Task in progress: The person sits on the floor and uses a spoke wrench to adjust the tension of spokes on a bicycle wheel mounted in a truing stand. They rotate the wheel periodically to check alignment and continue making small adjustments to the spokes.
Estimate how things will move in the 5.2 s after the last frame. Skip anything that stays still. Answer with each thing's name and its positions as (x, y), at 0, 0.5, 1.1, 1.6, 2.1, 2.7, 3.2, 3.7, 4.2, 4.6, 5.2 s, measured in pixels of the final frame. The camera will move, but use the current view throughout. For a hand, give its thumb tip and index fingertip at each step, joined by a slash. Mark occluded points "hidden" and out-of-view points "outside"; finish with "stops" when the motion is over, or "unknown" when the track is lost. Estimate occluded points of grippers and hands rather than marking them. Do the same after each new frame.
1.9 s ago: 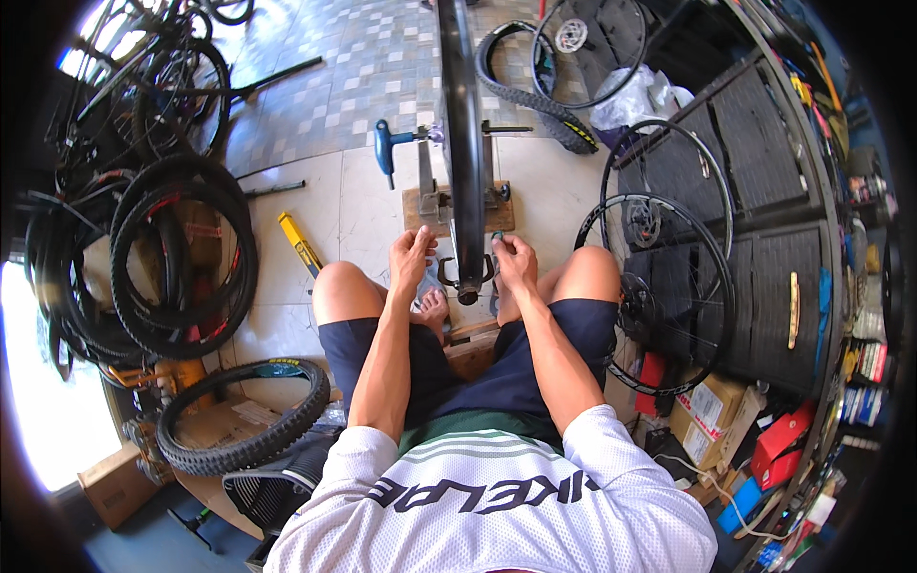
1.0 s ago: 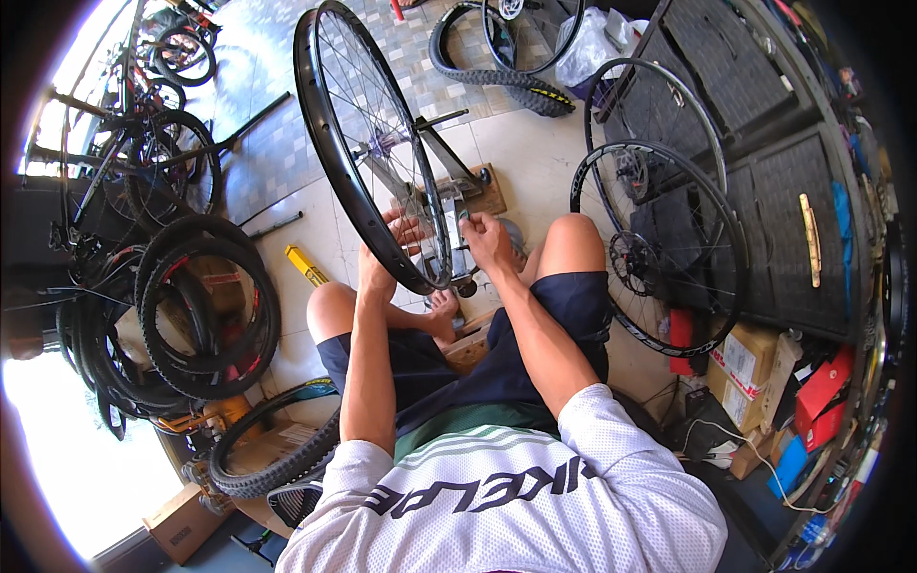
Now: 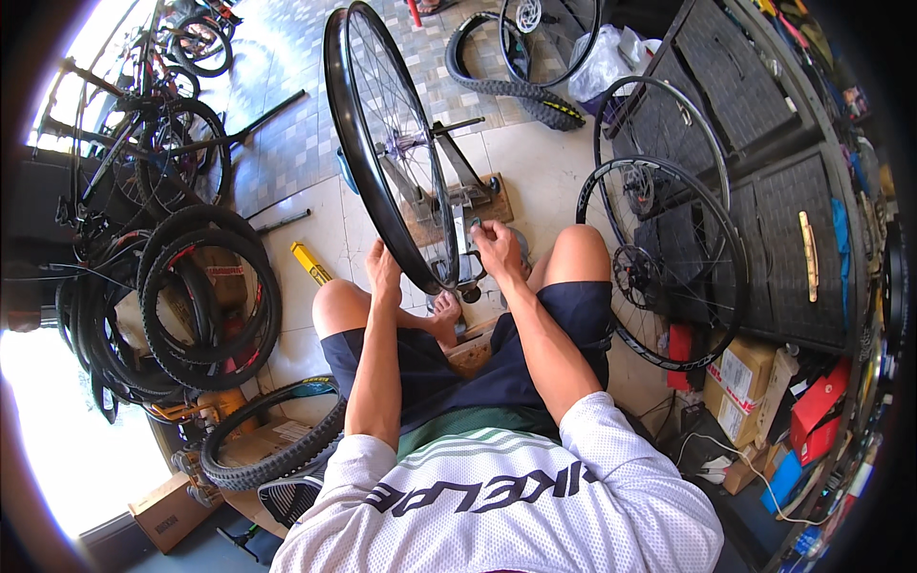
small spoke wrench: (474, 225) (470, 227) (452, 256) (447, 255) (452, 248) (454, 259) (456, 257) (444, 255) (456, 254) stops
left hand: (395, 234)/(400, 233) (429, 240)/(418, 229) (438, 240)/(441, 238) (445, 242)/(441, 241) (446, 244)/(436, 258) (454, 254)/(442, 261) (450, 245)/(432, 259) (435, 237)/(440, 234) (445, 245)/(443, 244) stops
right hand: (474, 227)/(480, 228) (468, 233)/(475, 233) (452, 256)/(458, 257) (446, 259)/(450, 255) (445, 265)/(452, 235) (446, 263)/(455, 229) (445, 263)/(455, 229) (444, 261)/(439, 254) (457, 259)/(463, 258) (450, 259)/(452, 250) (445, 261)/(457, 228)

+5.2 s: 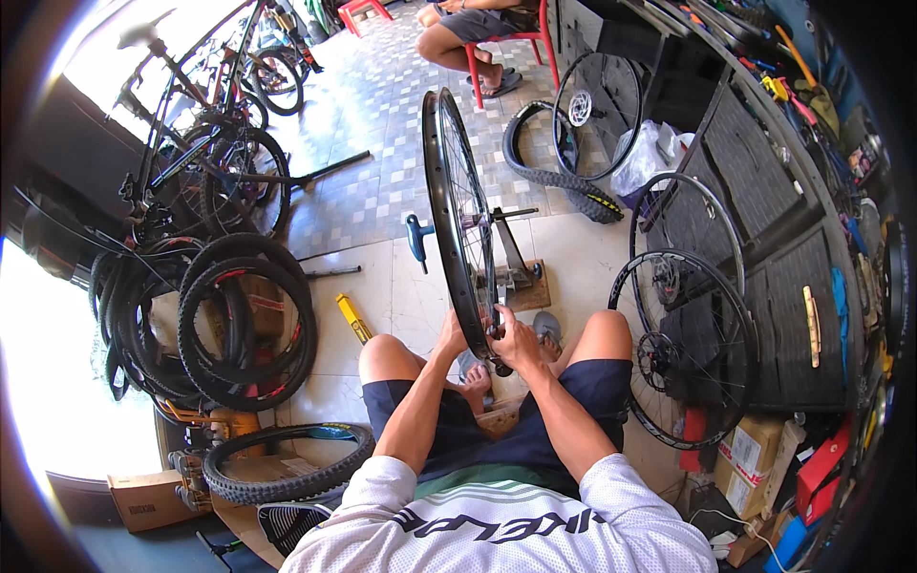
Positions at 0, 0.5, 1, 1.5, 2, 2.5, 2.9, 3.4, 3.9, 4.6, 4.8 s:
right hand: (486, 333)/(499, 305) (489, 330)/(496, 304) (488, 331)/(499, 303) (487, 334)/(500, 304) (489, 335)/(503, 305) (487, 332)/(482, 327) (504, 327)/(511, 327) (491, 333)/(492, 330) (482, 338)/(494, 314) (487, 332)/(498, 302) (493, 334)/(505, 307)

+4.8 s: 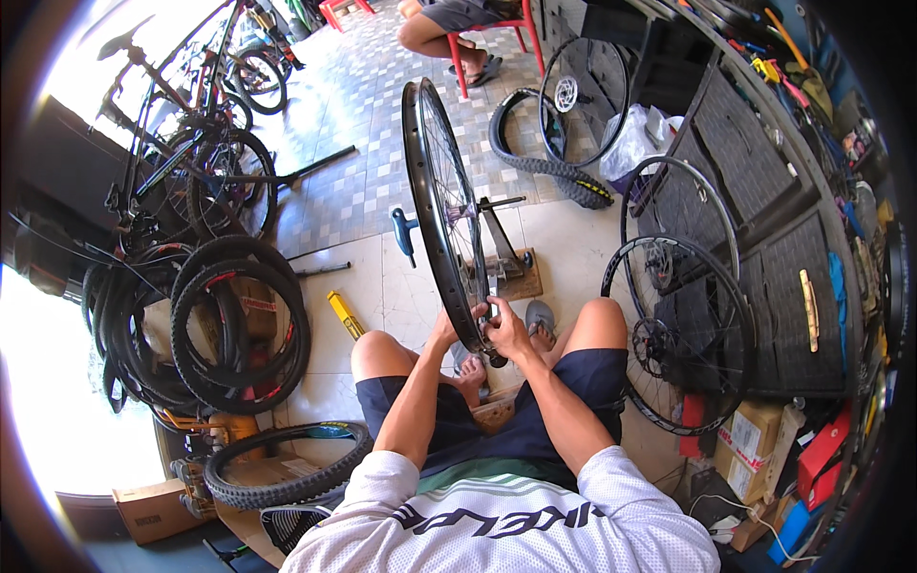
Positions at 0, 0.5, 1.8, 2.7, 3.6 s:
left hand: (485, 311)/(476, 315) (463, 304)/(465, 306) (475, 309)/(467, 308) (478, 312)/(465, 323) (459, 303)/(464, 310)
right hand: (482, 326)/(493, 297) (476, 326)/(477, 309) (473, 330)/(483, 304) stops

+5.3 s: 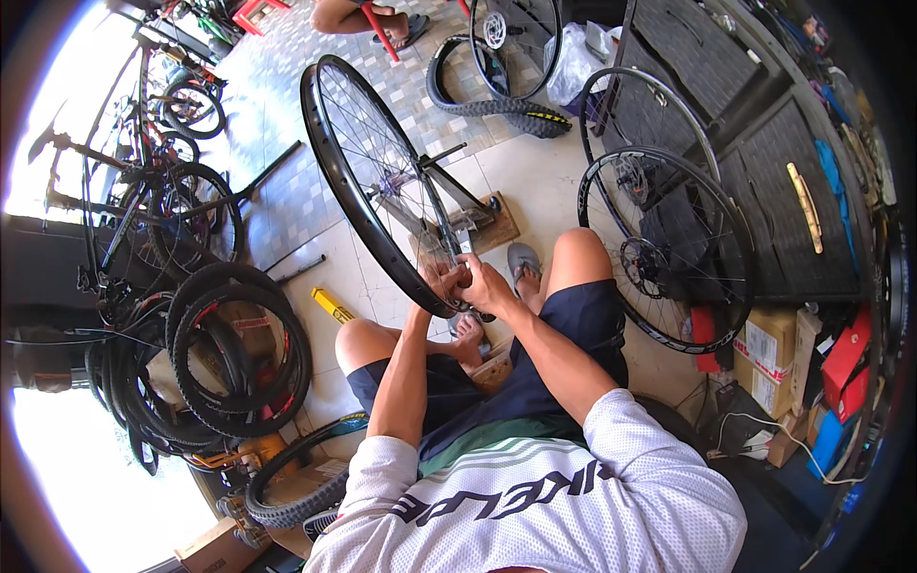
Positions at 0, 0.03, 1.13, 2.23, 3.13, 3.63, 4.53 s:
small spoke wrench: (463, 281) (468, 279) (456, 272) (466, 271) (464, 263) (465, 263) (476, 260)
left hand: (462, 272)/(449, 283) (464, 268)/(452, 281) (436, 250)/(444, 260) (456, 263)/(447, 280) (456, 264)/(447, 274) (458, 263)/(451, 277) (458, 258)/(458, 260)
right hand: (457, 286)/(460, 256) (458, 285)/(462, 255) (457, 277)/(455, 265) (455, 285)/(462, 260) (457, 281)/(460, 248) (461, 281)/(465, 246) (470, 266)/(476, 265)

